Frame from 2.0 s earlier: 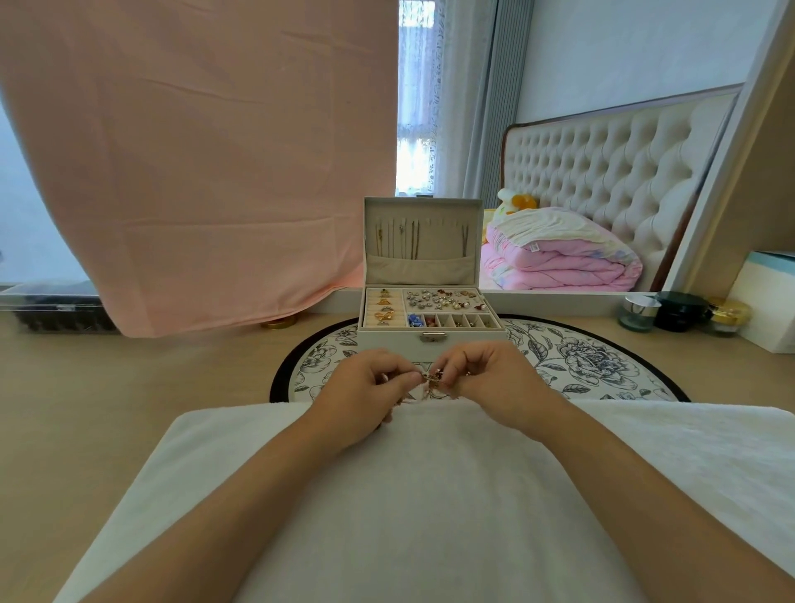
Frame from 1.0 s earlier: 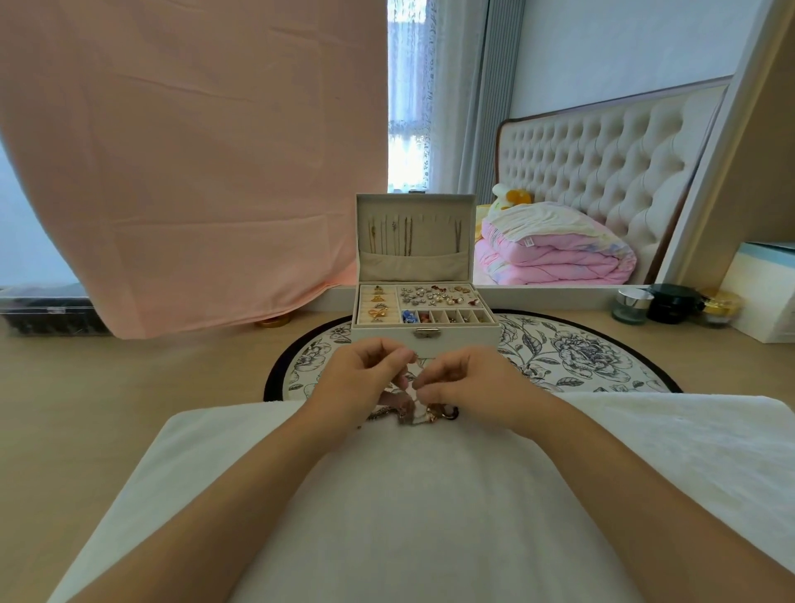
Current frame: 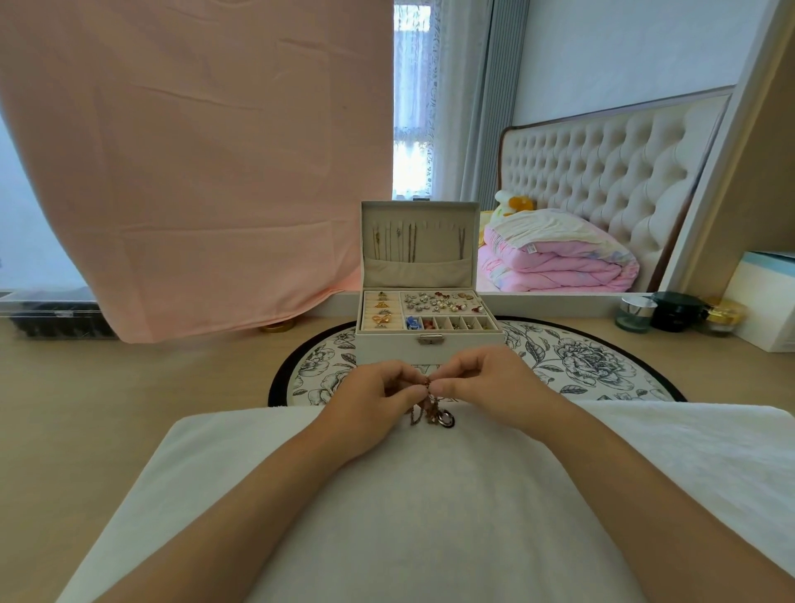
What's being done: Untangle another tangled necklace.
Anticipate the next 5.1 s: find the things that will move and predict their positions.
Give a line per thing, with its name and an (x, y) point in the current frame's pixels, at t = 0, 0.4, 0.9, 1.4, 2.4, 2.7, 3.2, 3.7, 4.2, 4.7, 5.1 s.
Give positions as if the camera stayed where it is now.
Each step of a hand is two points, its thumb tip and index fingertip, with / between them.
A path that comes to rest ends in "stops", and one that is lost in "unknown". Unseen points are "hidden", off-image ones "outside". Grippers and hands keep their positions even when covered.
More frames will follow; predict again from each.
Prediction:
tangled bunch of chain necklaces with pendants: (431, 409) (434, 402) (429, 409) (428, 407) (427, 406) (428, 403) (426, 415) (426, 407) (429, 407) (436, 399) (471, 405)
left hand: (425, 389)/(431, 382) (416, 391)/(420, 384) (414, 389)/(418, 381) (414, 371)/(421, 380) (410, 373)/(415, 386) (411, 386)/(417, 386) (429, 382)/(432, 366) (413, 401)/(420, 401) (428, 376)/(430, 378) (395, 345)/(379, 363) (373, 324)/(350, 348)
right hand: (428, 389)/(430, 381) (443, 363)/(450, 385) (428, 391)/(426, 387) (426, 376)/(428, 390) (431, 383)/(431, 388) (435, 379)/(432, 382) (428, 382)/(425, 399) (428, 353)/(422, 377) (430, 346)/(422, 368) (445, 346)/(444, 375) (444, 368)/(461, 361)

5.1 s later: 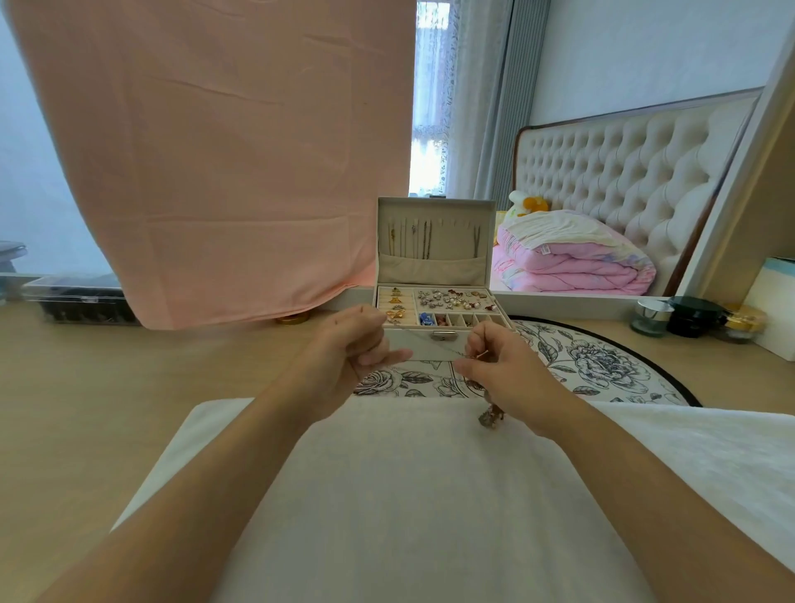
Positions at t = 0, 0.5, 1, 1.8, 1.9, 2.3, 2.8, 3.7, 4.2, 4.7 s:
tangled bunch of chain necklaces with pendants: (484, 400) (457, 409) (441, 413) (446, 413) (441, 412) (442, 408) (436, 409) (440, 412) (444, 406) (439, 412)
left hand: (390, 317)/(367, 340) (393, 344)/(384, 357) (408, 388)/(419, 383) (428, 381)/(427, 385) (421, 374)/(424, 381) (421, 360)/(422, 363) (421, 361)/(425, 357) (432, 375)/(428, 375) (427, 385)/(437, 373) (434, 367)/(428, 370)
right hand: (457, 364)/(475, 357) (454, 371)/(448, 373) (426, 399)/(416, 396) (435, 366)/(434, 382) (433, 367)/(431, 379) (429, 379)/(431, 380) (424, 368)/(423, 360) (436, 386)/(437, 385) (438, 357)/(436, 367) (434, 379)/(437, 384)

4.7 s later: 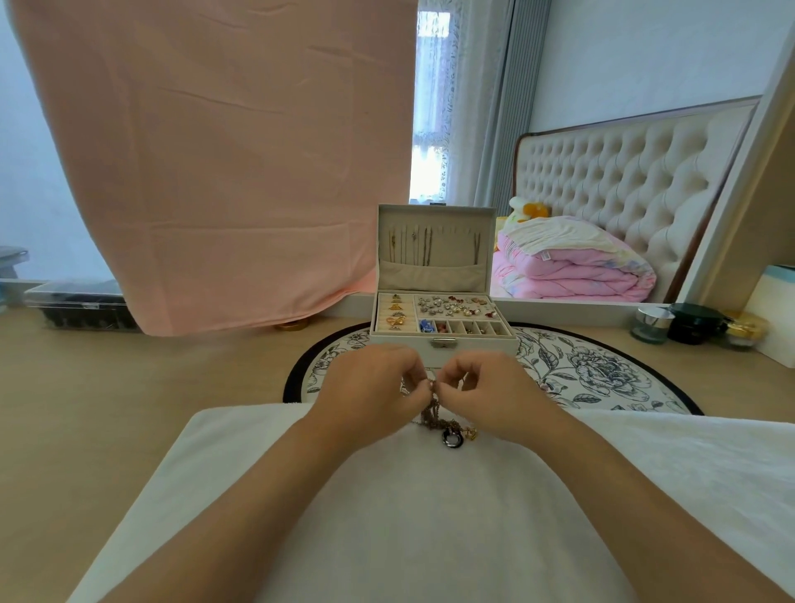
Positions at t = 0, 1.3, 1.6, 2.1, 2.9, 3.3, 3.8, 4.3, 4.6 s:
tangled bunch of chain necklaces with pendants: (440, 420) (410, 416) (403, 416) (414, 412) (410, 408) (412, 412) (406, 413) (397, 412) (392, 417)
left hand: (435, 375)/(429, 378) (427, 365)/(431, 382) (419, 347)/(426, 367) (408, 354)/(414, 373) (398, 333)/(419, 341) (395, 333)/(419, 343) (376, 342)/(402, 341) (391, 361)/(393, 310) (377, 344)/(398, 313)
right hand: (434, 387)/(438, 392) (448, 356)/(447, 362) (437, 370)/(431, 366) (442, 357)/(442, 361) (475, 377)/(478, 395) (486, 376)/(486, 389) (426, 351)/(422, 355) (395, 351)/(382, 351) (398, 394)/(369, 376)

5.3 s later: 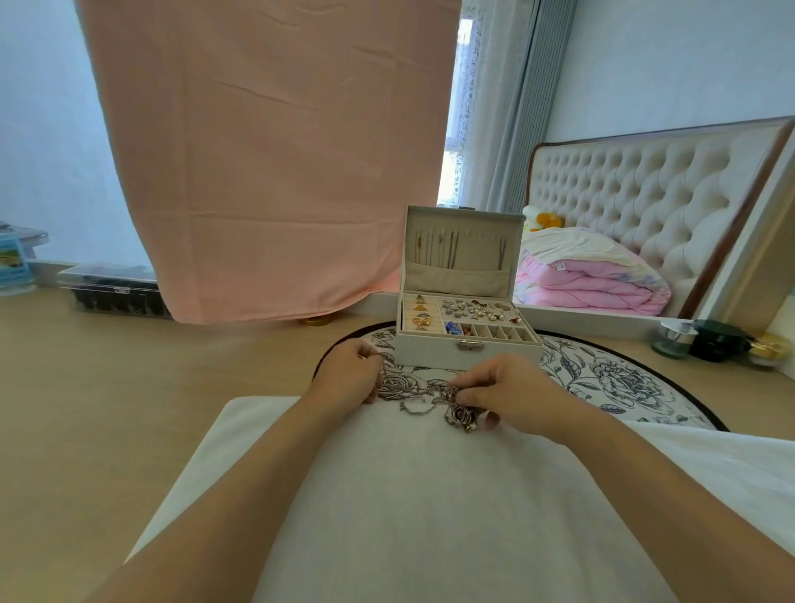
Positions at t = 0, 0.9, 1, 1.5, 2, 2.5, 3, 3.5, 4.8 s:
tangled bunch of chain necklaces with pendants: (447, 404) (450, 397) (453, 398) (462, 405) (458, 398) (461, 398) (460, 402) (490, 375) (461, 381)
left hand: (374, 357)/(381, 362) (428, 375)/(442, 371) (429, 375)/(445, 377) (474, 412)/(473, 390) (453, 379)/(457, 385) (455, 369)/(459, 380) (483, 362)/(481, 361) (484, 380)/(488, 378) (451, 378)/(460, 373)
right hand: (457, 397)/(445, 387) (478, 426)/(454, 389) (485, 433)/(453, 391) (466, 397)/(449, 389) (474, 400)/(466, 391) (470, 369)/(471, 384) (474, 384)/(469, 386) (490, 381)/(482, 362) (470, 389)/(465, 367)

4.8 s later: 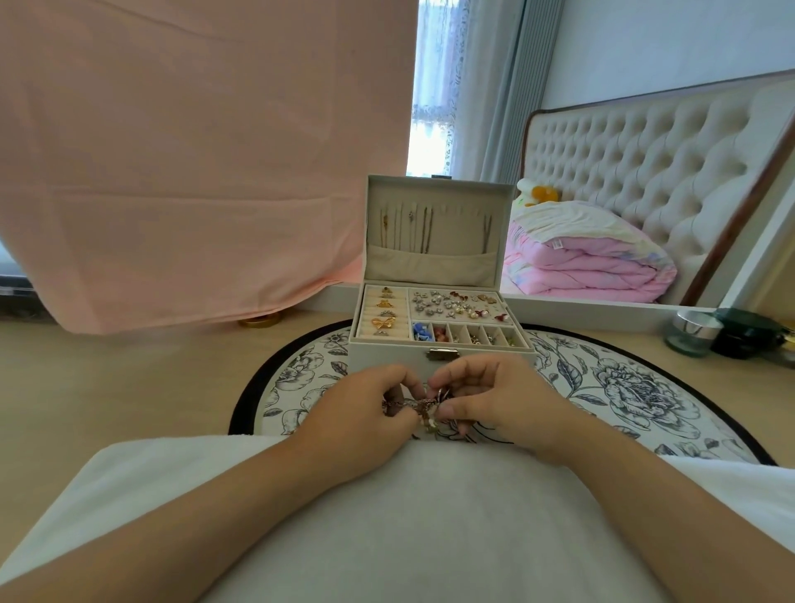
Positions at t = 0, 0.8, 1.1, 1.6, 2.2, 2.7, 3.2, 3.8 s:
tangled bunch of chain necklaces with pendants: (427, 408) (425, 415) (435, 416) (430, 411) (407, 400) (410, 411) (398, 400) (393, 407)
left hand: (414, 404)/(426, 397) (422, 387)/(425, 400) (429, 397)/(434, 400) (417, 387)/(418, 382) (390, 365)/(399, 355) (408, 387)/(412, 384) (386, 361)/(386, 395) (380, 365)/(375, 384)
right hand: (439, 417)/(432, 390) (432, 398)/(435, 400) (436, 396)/(432, 412) (424, 372)/(444, 408) (448, 387)/(439, 386) (470, 330)/(478, 378) (486, 357)/(499, 354) (503, 326)/(514, 349)

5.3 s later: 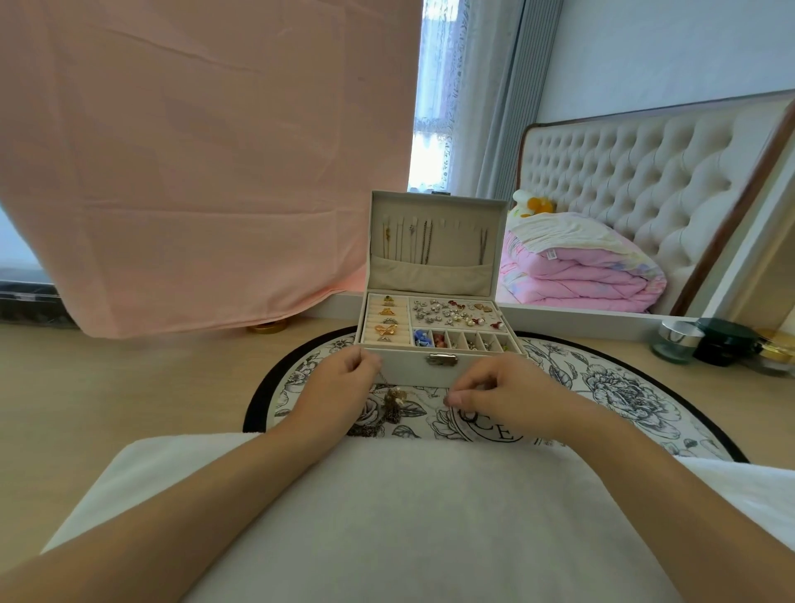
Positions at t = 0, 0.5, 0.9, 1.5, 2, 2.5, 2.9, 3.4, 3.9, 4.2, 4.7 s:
tangled bunch of chain necklaces with pendants: (393, 408) (413, 424) (417, 410) (435, 395) (422, 390) (435, 410) (426, 498) (406, 492) (413, 482) (416, 468) (416, 443)
left hand: (379, 353)/(383, 378) (412, 384)/(416, 393) (411, 391)/(413, 392) (420, 417)/(439, 393) (388, 367)/(402, 363) (395, 397)/(405, 401) (389, 492)/(419, 483) (393, 470)/(420, 474) (398, 444)/(404, 448) (377, 427)/(383, 431) (380, 430)/(384, 431)
right hand: (445, 400)/(447, 403) (438, 426)/(440, 425) (430, 412)/(430, 419) (456, 357)/(450, 363) (453, 380)/(450, 381) (465, 391)/(479, 412) (463, 483)/(437, 480) (411, 498)/(397, 486) (404, 480)/(401, 470) (395, 440)/(407, 444) (418, 386)/(429, 412)

